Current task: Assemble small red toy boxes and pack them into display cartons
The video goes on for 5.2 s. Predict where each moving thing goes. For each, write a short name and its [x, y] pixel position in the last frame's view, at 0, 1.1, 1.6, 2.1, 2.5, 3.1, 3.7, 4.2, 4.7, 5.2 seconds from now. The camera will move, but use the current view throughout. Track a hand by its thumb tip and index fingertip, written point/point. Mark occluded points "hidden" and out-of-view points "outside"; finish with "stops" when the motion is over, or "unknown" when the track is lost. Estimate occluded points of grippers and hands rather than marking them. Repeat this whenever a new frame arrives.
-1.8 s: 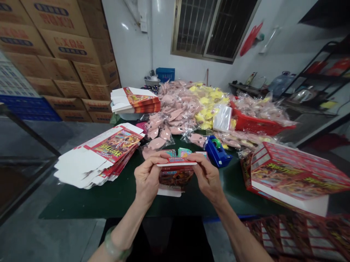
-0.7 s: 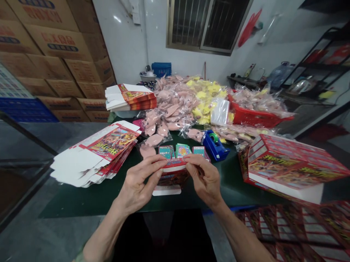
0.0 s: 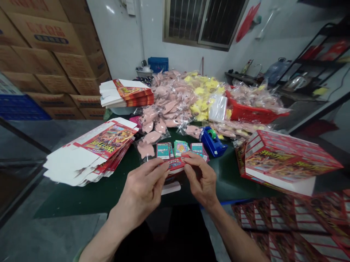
small red toy box: [175, 170] [168, 169] [167, 170] [169, 170] [169, 171] [171, 174] [170, 166] [159, 167] [150, 167] [149, 186]
left hand: [166, 172]/[172, 167] [163, 171]/[157, 158] [163, 171]/[157, 160] [163, 170]/[157, 160] [163, 173]/[160, 162] [165, 177]/[168, 165] [165, 169]/[172, 160] unknown
right hand: [189, 167]/[185, 162] [217, 143]/[219, 145] [217, 141]/[219, 143] [221, 148]/[220, 149] [205, 161]/[206, 166] [174, 171]/[176, 188] [189, 153]/[191, 157] [195, 108]/[197, 108] unknown

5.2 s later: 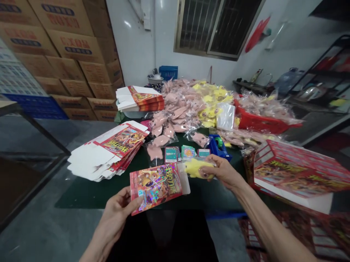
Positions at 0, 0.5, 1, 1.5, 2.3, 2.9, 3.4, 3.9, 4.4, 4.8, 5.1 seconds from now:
small red toy box: [157, 186] [165, 187] [171, 184] [172, 181] [176, 174] [165, 178] [162, 179] [163, 177] [159, 177] [155, 181] [154, 181]
yellow toy in clear bag: [197, 169] [205, 174] [213, 162] [203, 164] [204, 153] [165, 167] [161, 171] [161, 171] [152, 175] [152, 179] [151, 179]
left hand: [145, 200]/[143, 189] [149, 198]/[147, 188] [161, 203]/[156, 186] [164, 201]/[162, 184] [167, 186]/[163, 169] [169, 175]/[165, 163] [170, 185]/[163, 170] [173, 187]/[168, 168] [160, 183]/[158, 176] [157, 187]/[155, 180] [156, 188]/[152, 181]
right hand: [201, 169]/[205, 164] [215, 174]/[216, 168] [220, 164]/[216, 160] [204, 166]/[204, 164] [196, 155]/[206, 154] [169, 181]/[158, 157] [174, 179]/[162, 176] [177, 186]/[161, 179] [204, 172]/[200, 166] [207, 168]/[206, 168] [206, 168]/[206, 171]

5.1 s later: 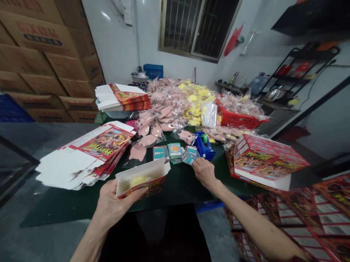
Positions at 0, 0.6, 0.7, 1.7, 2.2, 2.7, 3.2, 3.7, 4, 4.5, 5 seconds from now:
small red toy box: [142, 182] [122, 190] [118, 191] [118, 194] [126, 190] [149, 188] [140, 191] [138, 183] [150, 178] [150, 179] [147, 179]
yellow toy in clear bag: [139, 180] [118, 185] [116, 186] [113, 189] [122, 186] [139, 193] [137, 196] [141, 187] [143, 183] [146, 175] hidden
teal game cards: [189, 159] [185, 153] [176, 151] [160, 156] [177, 174] hidden hidden hidden hidden hidden hidden
left hand: [144, 189]/[140, 182] [126, 195]/[119, 184] [123, 196]/[117, 185] [120, 199]/[118, 189] [129, 195]/[124, 185] [150, 201]/[147, 187] [149, 204]/[149, 187] [143, 187]/[111, 169] [148, 182]/[127, 167] [131, 173]/[133, 168] [128, 173]/[129, 174]
right hand: [193, 164]/[194, 167] [187, 148]/[185, 149] [177, 150]/[175, 152] [156, 156]/[159, 157] [183, 179]/[180, 172] [189, 182]/[176, 183] [147, 197]/[136, 191] [170, 179]/[175, 163] [165, 173]/[169, 158] [171, 175]/[167, 172] [170, 181]/[165, 173]

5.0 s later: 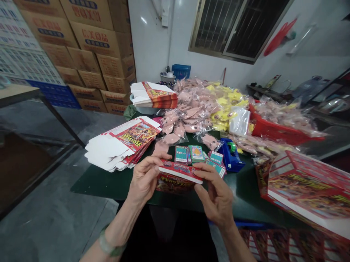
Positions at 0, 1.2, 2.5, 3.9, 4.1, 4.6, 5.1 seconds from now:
small red toy box: [176, 177] [177, 175] [180, 173] [180, 175] [184, 176] [184, 173] [220, 199]
left hand: [160, 166]/[161, 167] [172, 183]/[170, 172] [177, 175]/[175, 169] [178, 179]/[175, 169] [177, 179]/[184, 169] [181, 176]/[186, 170] [212, 201]/[233, 197]
right hand: [198, 185]/[195, 175] [191, 182]/[189, 171] [241, 152]/[241, 153] [188, 178]/[187, 193] [187, 180]/[185, 195] [173, 186]/[171, 196] [229, 215]/[230, 182]

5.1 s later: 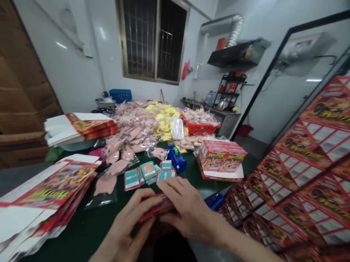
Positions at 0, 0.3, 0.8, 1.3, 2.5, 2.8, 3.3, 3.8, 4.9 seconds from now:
small red toy box: [157, 208] [234, 172] [240, 128] [230, 133] [211, 156] [211, 158] [211, 158] hidden hidden
small red toy box: [52, 186] [52, 186] [52, 186] [52, 186] [52, 186] [52, 186] [52, 186] [52, 186] [128, 208]
display carton of red boxes: [221, 160] [221, 160] [221, 160] [221, 160] [219, 156] [219, 157] [214, 158] [215, 162] [215, 162]
left hand: [147, 215]/[159, 201] [202, 161]/[199, 146] [213, 157]/[214, 145] [215, 165]/[218, 150] [208, 158]/[203, 145] [204, 157]/[198, 139] [213, 159]/[214, 144] [135, 167]/[137, 157] [117, 214]/[121, 204]
right hand: [163, 217]/[156, 189] [241, 169]/[235, 160] [251, 130]/[254, 126] [238, 133]/[236, 127] [242, 148]/[230, 153] [250, 150]/[245, 148] [221, 154]/[223, 142] [194, 150]/[192, 149] [87, 198]/[94, 203]

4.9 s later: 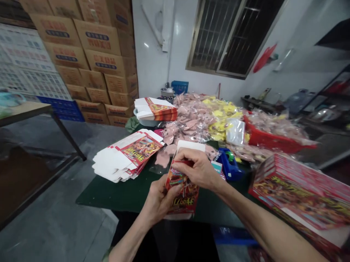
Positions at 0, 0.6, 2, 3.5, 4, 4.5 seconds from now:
small red toy box: [183, 186] [184, 176] [193, 182] [197, 185] [199, 187] [190, 182]
left hand: [180, 186]/[181, 180] [178, 180]/[172, 165] [185, 174]/[188, 170] [185, 187]/[192, 182] [186, 197]/[199, 182] [183, 183]/[177, 167]
right hand: [171, 164]/[175, 170] [198, 170]/[205, 155] [208, 173]/[205, 169] [204, 191]/[205, 180] [203, 191]/[207, 182] [241, 164]/[243, 164]

